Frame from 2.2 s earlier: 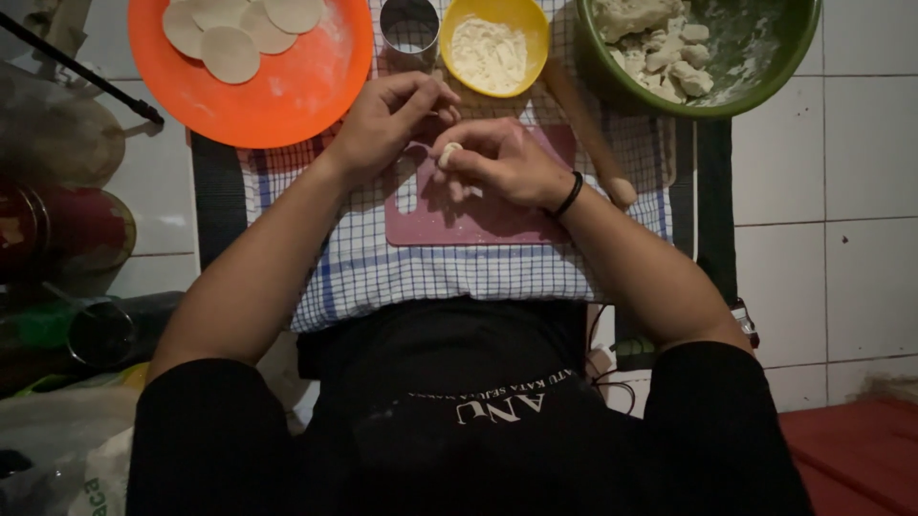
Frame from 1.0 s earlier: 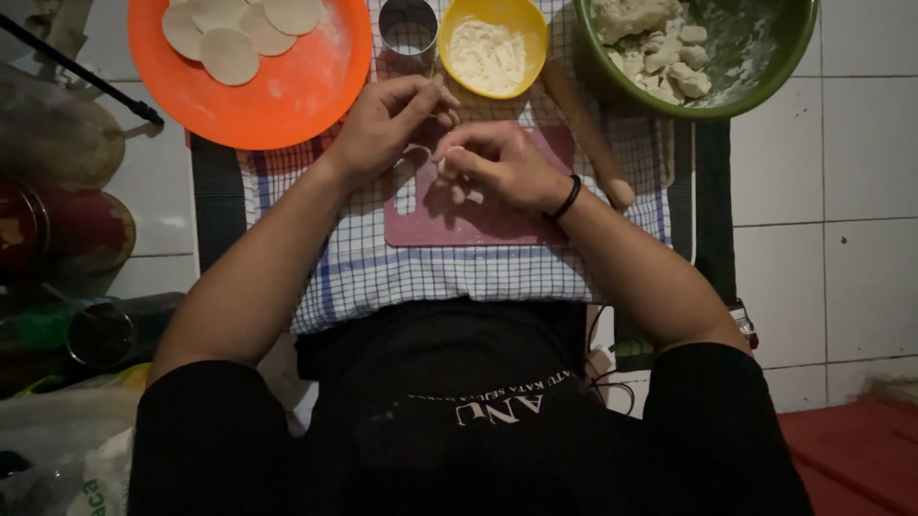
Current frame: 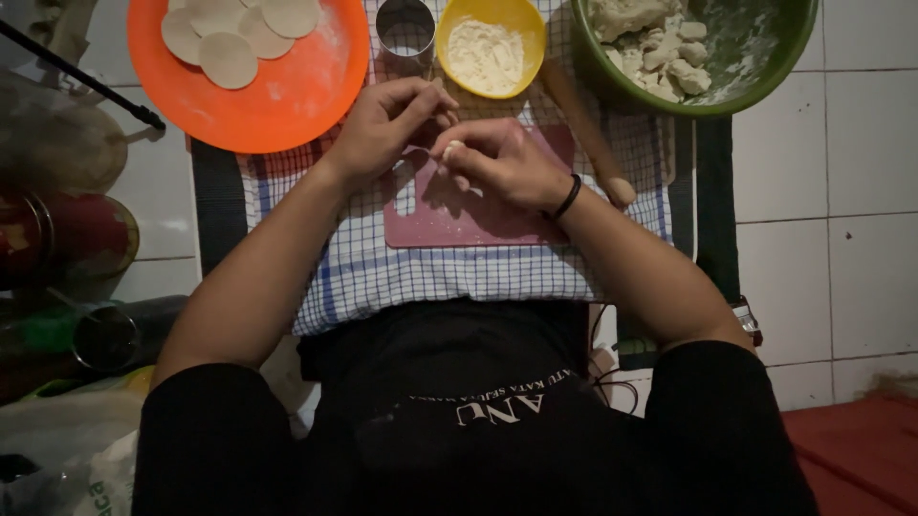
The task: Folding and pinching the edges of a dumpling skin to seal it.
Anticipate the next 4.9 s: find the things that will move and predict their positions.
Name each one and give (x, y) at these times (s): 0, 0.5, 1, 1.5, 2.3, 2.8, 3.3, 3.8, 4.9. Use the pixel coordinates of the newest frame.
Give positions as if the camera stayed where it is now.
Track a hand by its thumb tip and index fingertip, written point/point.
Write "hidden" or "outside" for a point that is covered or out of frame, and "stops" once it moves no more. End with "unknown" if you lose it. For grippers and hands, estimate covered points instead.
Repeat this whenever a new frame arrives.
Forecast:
right hand: (447, 158)/(435, 162) (447, 160)/(425, 149) (445, 176)/(440, 152) (446, 154)/(430, 156) (447, 151)/(426, 148) (457, 134)/(417, 130) (449, 157)/(432, 159) (446, 169)/(420, 139) (449, 155)/(433, 149)

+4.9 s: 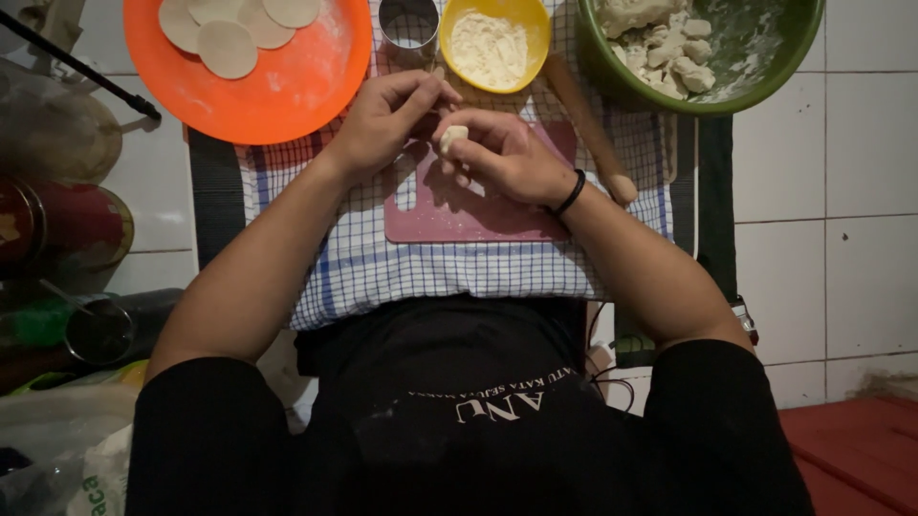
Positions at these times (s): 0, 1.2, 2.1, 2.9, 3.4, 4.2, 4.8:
right hand: (453, 148)/(437, 142) (460, 136)/(426, 131) (456, 141)/(436, 150) (451, 155)/(434, 155) (452, 153)/(431, 138) (453, 149)/(438, 151) (454, 159)/(426, 115)

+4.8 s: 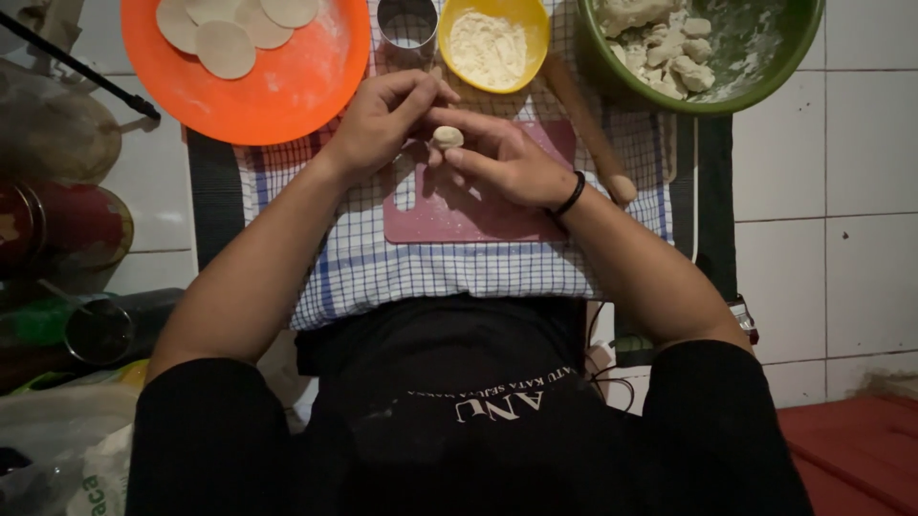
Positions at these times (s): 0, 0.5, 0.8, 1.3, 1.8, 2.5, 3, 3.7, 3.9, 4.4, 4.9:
small white dough ball: (448, 138) (455, 137) (451, 130) (454, 136) (450, 138) (453, 137) (458, 127) (454, 142) (453, 144) (468, 131) (475, 118)
left hand: (432, 88)/(453, 102) (449, 133)/(460, 101) (445, 115)/(460, 98) (449, 129)/(460, 98) (451, 123)/(464, 83) (447, 109)/(460, 88) (443, 103)/(460, 99) (438, 94)/(460, 100) (436, 96)/(458, 99) (427, 87)/(450, 96) (429, 89)/(451, 95)
right hand: (453, 161)/(425, 116) (451, 157)/(426, 121) (455, 151)/(427, 104) (451, 148)/(426, 122) (452, 152)/(429, 125) (453, 149)/(435, 132) (461, 128)/(436, 121) (453, 151)/(433, 137) (454, 146)/(434, 141) (461, 131)/(443, 141) (470, 115)/(469, 168)

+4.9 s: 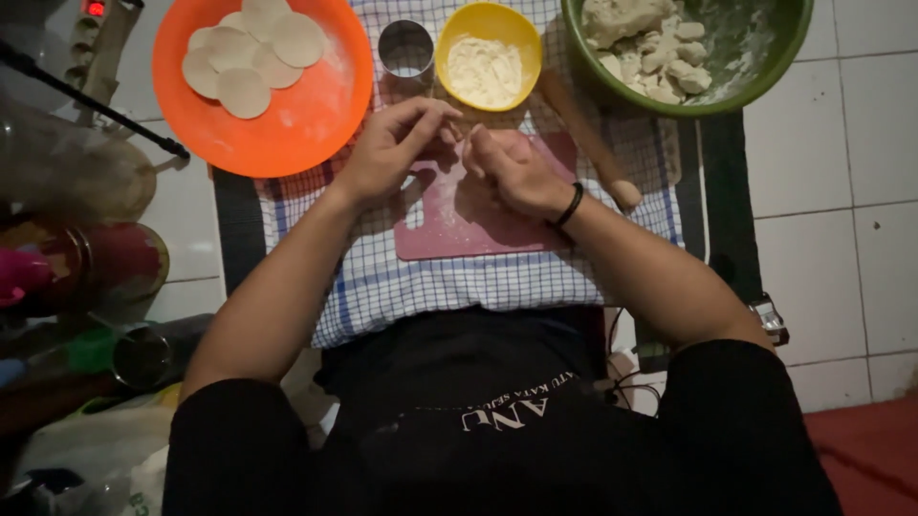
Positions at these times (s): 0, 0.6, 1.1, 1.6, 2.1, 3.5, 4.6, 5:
small white dough ball: (478, 133) (464, 156) (474, 150) (483, 145) (467, 143) (463, 155) (454, 162) (450, 165)
right hand: (472, 131)/(476, 181) (456, 160)/(435, 158) (470, 136)/(469, 171) (491, 129)/(458, 147) (463, 146)/(450, 159) (457, 166)/(447, 165) (461, 164)/(460, 186) (450, 187)/(427, 140)

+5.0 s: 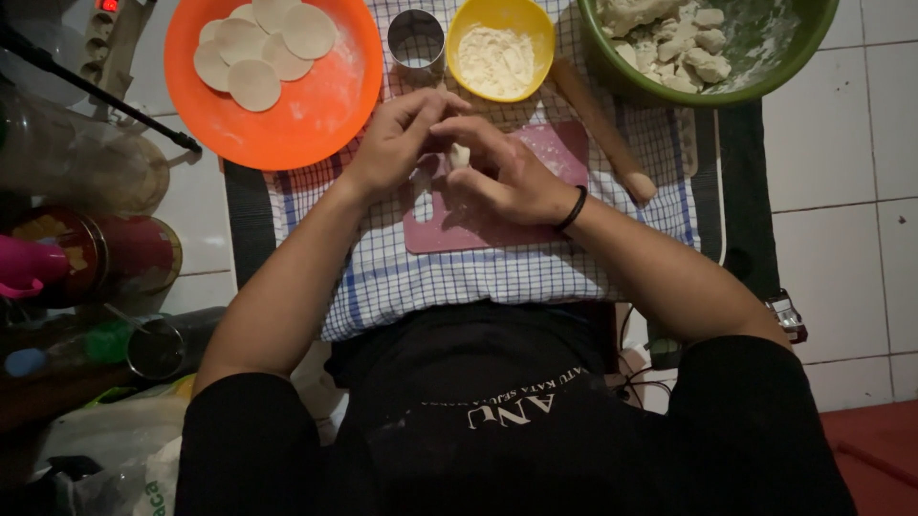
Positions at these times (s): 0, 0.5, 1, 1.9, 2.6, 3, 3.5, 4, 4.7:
small white dough ball: (459, 156) hidden hidden (477, 150) (473, 152) stops
right hand: (458, 178)/(435, 131) (468, 153)/(466, 174) (475, 156)/(486, 181) (462, 164)/(460, 155) (465, 157)/(463, 172) (476, 149)/(453, 164) (459, 163)/(445, 156) (466, 153)/(447, 166) (460, 169)/(444, 161)

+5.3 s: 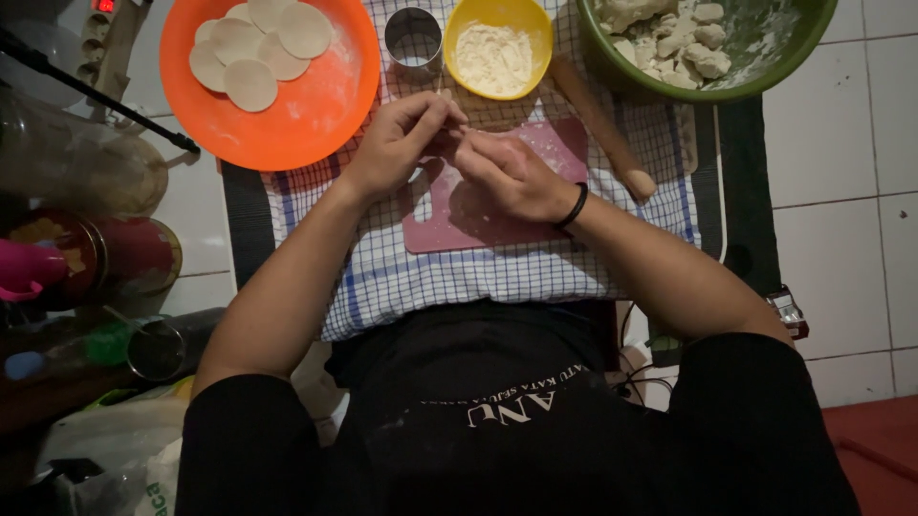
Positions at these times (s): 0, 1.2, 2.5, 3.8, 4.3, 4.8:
right hand: (465, 159)/(473, 180) (448, 173)/(450, 157) (458, 159)/(437, 155) (470, 149)/(447, 168) (450, 174)/(452, 171) (465, 160)/(468, 184)

